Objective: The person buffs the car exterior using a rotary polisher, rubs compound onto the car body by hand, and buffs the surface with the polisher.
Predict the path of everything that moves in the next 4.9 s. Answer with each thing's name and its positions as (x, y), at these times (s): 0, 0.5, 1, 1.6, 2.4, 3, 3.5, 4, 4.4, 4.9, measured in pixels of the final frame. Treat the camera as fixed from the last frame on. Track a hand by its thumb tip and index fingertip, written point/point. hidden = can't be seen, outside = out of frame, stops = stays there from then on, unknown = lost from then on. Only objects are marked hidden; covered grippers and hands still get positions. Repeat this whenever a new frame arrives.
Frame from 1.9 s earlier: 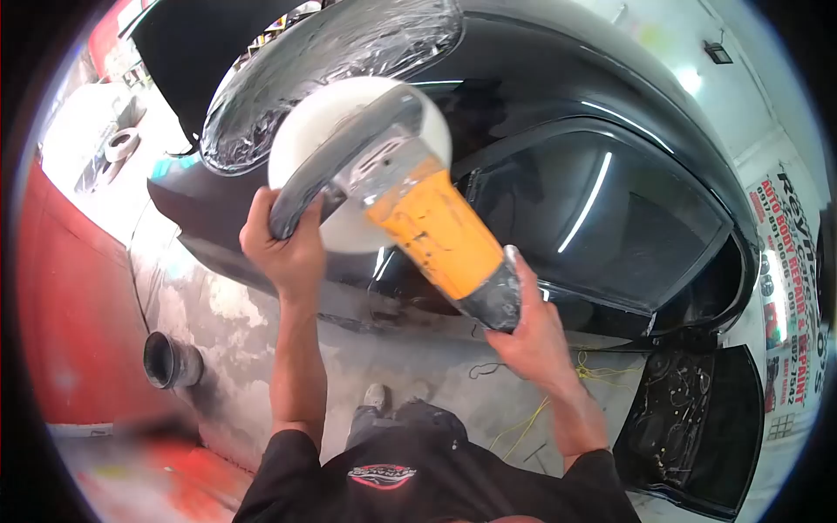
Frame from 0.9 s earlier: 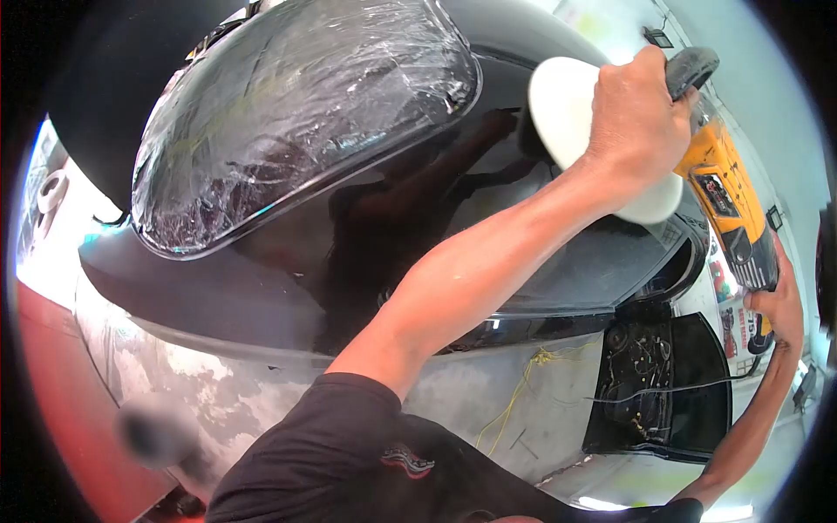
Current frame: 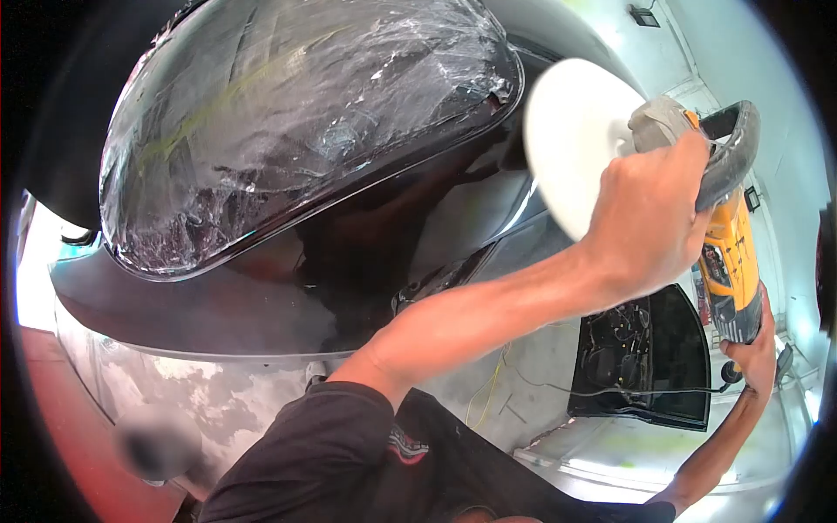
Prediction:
yellow rotary polisher with white pad: (706, 203) (693, 221) (601, 281) (638, 285) (635, 274) (576, 292) (707, 253) (705, 182) (700, 169) (716, 218)
left hand: (703, 197)/(695, 176) (676, 227)/(674, 204) (565, 347)/(558, 324) (635, 304)/(649, 292) (650, 299)/(666, 288) (574, 357)/(583, 337) (730, 225)/(725, 211) (729, 169)/(716, 155) (736, 143)/(717, 127) (732, 208)/(728, 199)
right hand: (729, 347)/(746, 277) (703, 365)/(733, 299) (625, 386)/(660, 323) (594, 388)/(626, 347) (579, 377)/(610, 345) (566, 391)/(598, 342) (691, 345)/(706, 310) (724, 290)/(741, 236) (720, 274)/(721, 212) (711, 285)/(718, 257)

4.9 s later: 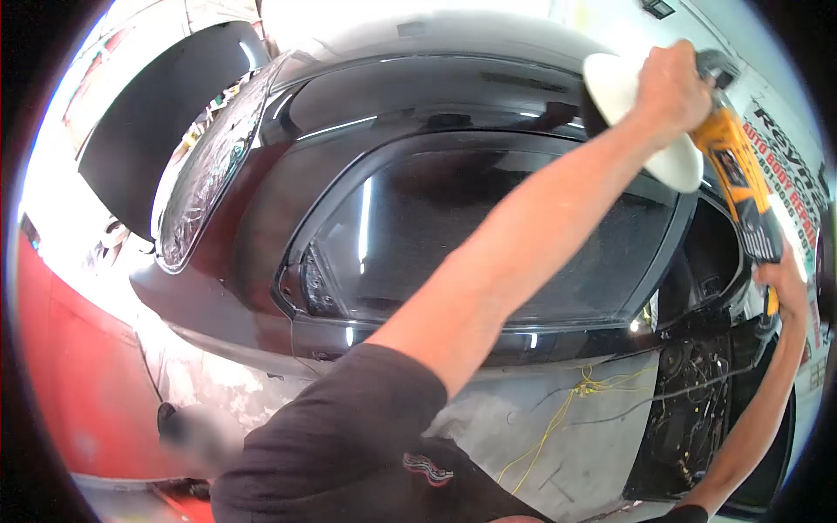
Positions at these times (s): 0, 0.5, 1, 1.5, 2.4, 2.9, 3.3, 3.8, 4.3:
yellow rotary polisher with white pad: (710, 131) (714, 158) (321, 130) (199, 294) (615, 196) (331, 215) (536, 227) (739, 272) (769, 242)
left hand: (705, 81)/(688, 71) (715, 125)/(696, 114) (246, 163)/(240, 169) (177, 329)/(184, 335) (580, 161)/(568, 146) (225, 220)/(215, 229) (458, 185)/(439, 197) (758, 249)/(760, 237) (783, 216)/(777, 207)
right hand: (762, 273)/(765, 218) (766, 288)/(770, 226) (604, 201)/(531, 79) (313, 286)/(272, 235) (611, 351)/(651, 292) (462, 347)/(476, 254) (544, 369)/(578, 297) (691, 354)/(706, 327) (761, 340)/(772, 305)

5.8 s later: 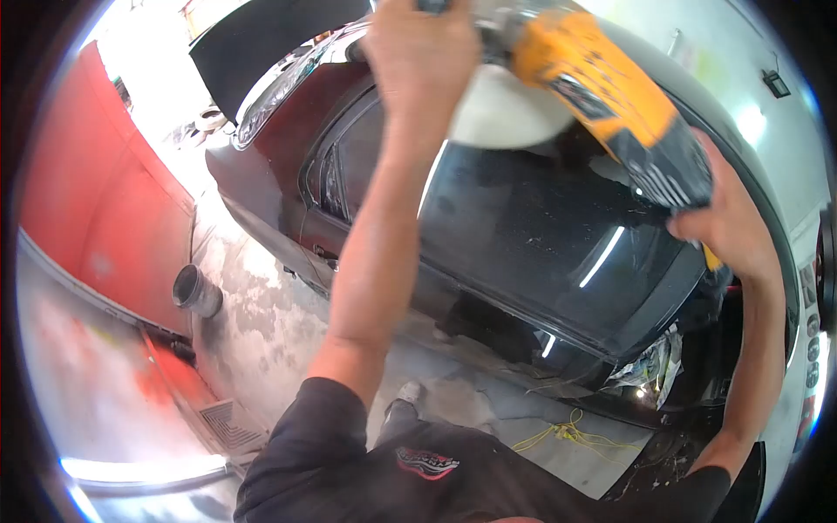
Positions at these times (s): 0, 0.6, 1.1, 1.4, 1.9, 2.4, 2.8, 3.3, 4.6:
yellow rotary polisher with white pad: (552, 59) (794, 290) (695, 191) (451, 74) (686, 97) (817, 311) (804, 376) (784, 339) (807, 380)
left hand: outside (806, 257)/(802, 242) (659, 128)/(648, 111) (337, 45)/(334, 50) outside unknown
right hand: (684, 225)/(678, 129) (762, 401)/(788, 365) (701, 345)/(729, 272) (565, 227)/(571, 153) (698, 283)/(703, 217) (774, 398)/(788, 369) (757, 439)/(772, 420) (718, 420)/(749, 387) (763, 458)/(779, 437)

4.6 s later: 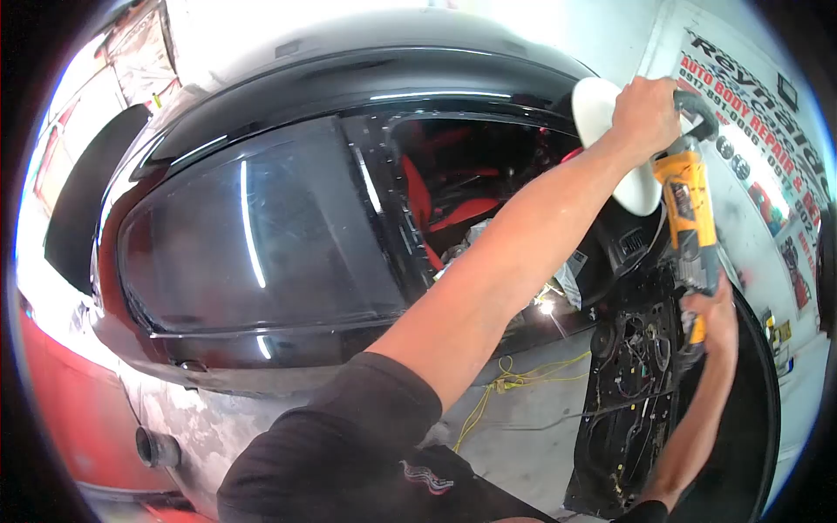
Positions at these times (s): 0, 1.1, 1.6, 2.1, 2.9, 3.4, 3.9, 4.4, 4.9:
yellow rotary polisher with white pad: (677, 170) (160, 282) (382, 481) (364, 487) (301, 457) (298, 451) (301, 454) (304, 456) (300, 450)
left hand: (674, 114)/(666, 105) (95, 271)/(88, 263) (369, 483)/(357, 479) (351, 487)/(344, 477) (295, 447)/(289, 438) (291, 447)/(286, 435) (294, 449)/(289, 443) (296, 452)/(302, 431) (291, 449)/(297, 427)
right hand: (688, 304)/(699, 261) (263, 391)/(262, 322) (388, 521)/(417, 505) outside outside outside outside outside outside

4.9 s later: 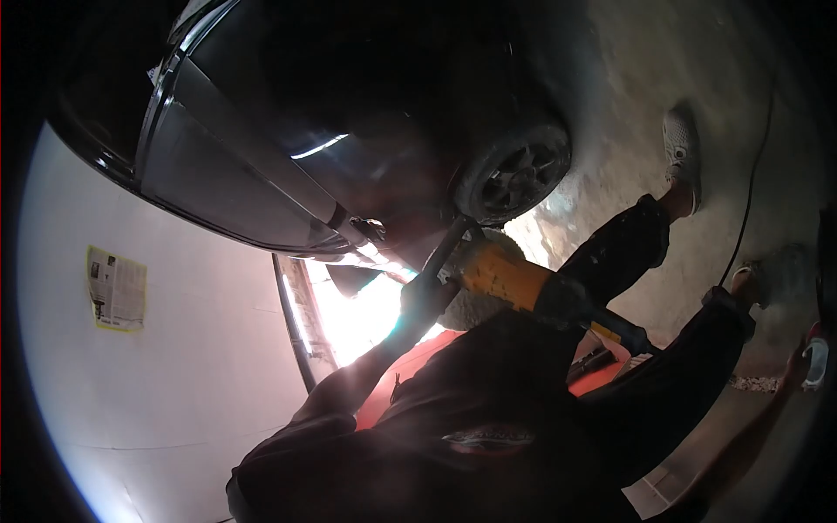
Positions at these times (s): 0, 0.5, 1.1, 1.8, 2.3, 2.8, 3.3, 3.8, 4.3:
yellow rotary polisher with white pad: (492, 272) (481, 292) (452, 322) (445, 285) (466, 261) (456, 289) (470, 303) (482, 299) (447, 290)
left hand: (454, 286)/(444, 242) (454, 307)/(451, 297) (441, 321)/(449, 318) (433, 276)/(445, 279) (456, 276)/(466, 271) (454, 296)/(462, 298) (468, 306)/(476, 310) (478, 302)/(487, 304) (440, 281)/(448, 284)

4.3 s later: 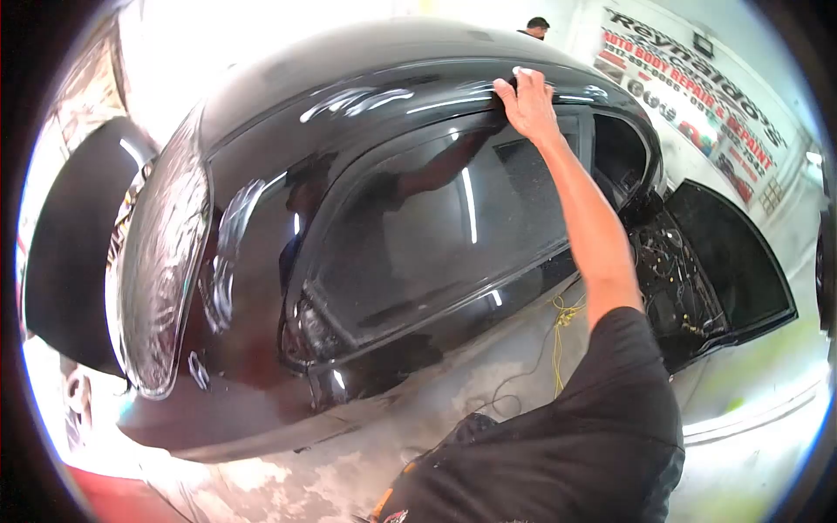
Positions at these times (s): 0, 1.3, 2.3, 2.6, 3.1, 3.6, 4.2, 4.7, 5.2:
yellow rotary polisher with white pad: (382, 505) (433, 479) (327, 482) (373, 458) (302, 426) (303, 434) (325, 393) (325, 388) (315, 425)
left hand: (362, 495)/(360, 501) (424, 488)/(428, 494) (331, 521)/outside (349, 511)/(336, 522) (237, 455)/(232, 460) (249, 460)/(247, 468) (266, 424)/(255, 431) (252, 405)/(237, 409) (260, 448)/(248, 451)
right hand: (502, 81)/(516, 75) (316, 155)/(301, 97) (284, 366)/(277, 335) (353, 390)/(331, 384) (395, 477)/(384, 406) (396, 472)/(385, 426) (408, 442)/(406, 393) (393, 458)/(401, 413) (397, 470)/(397, 423)

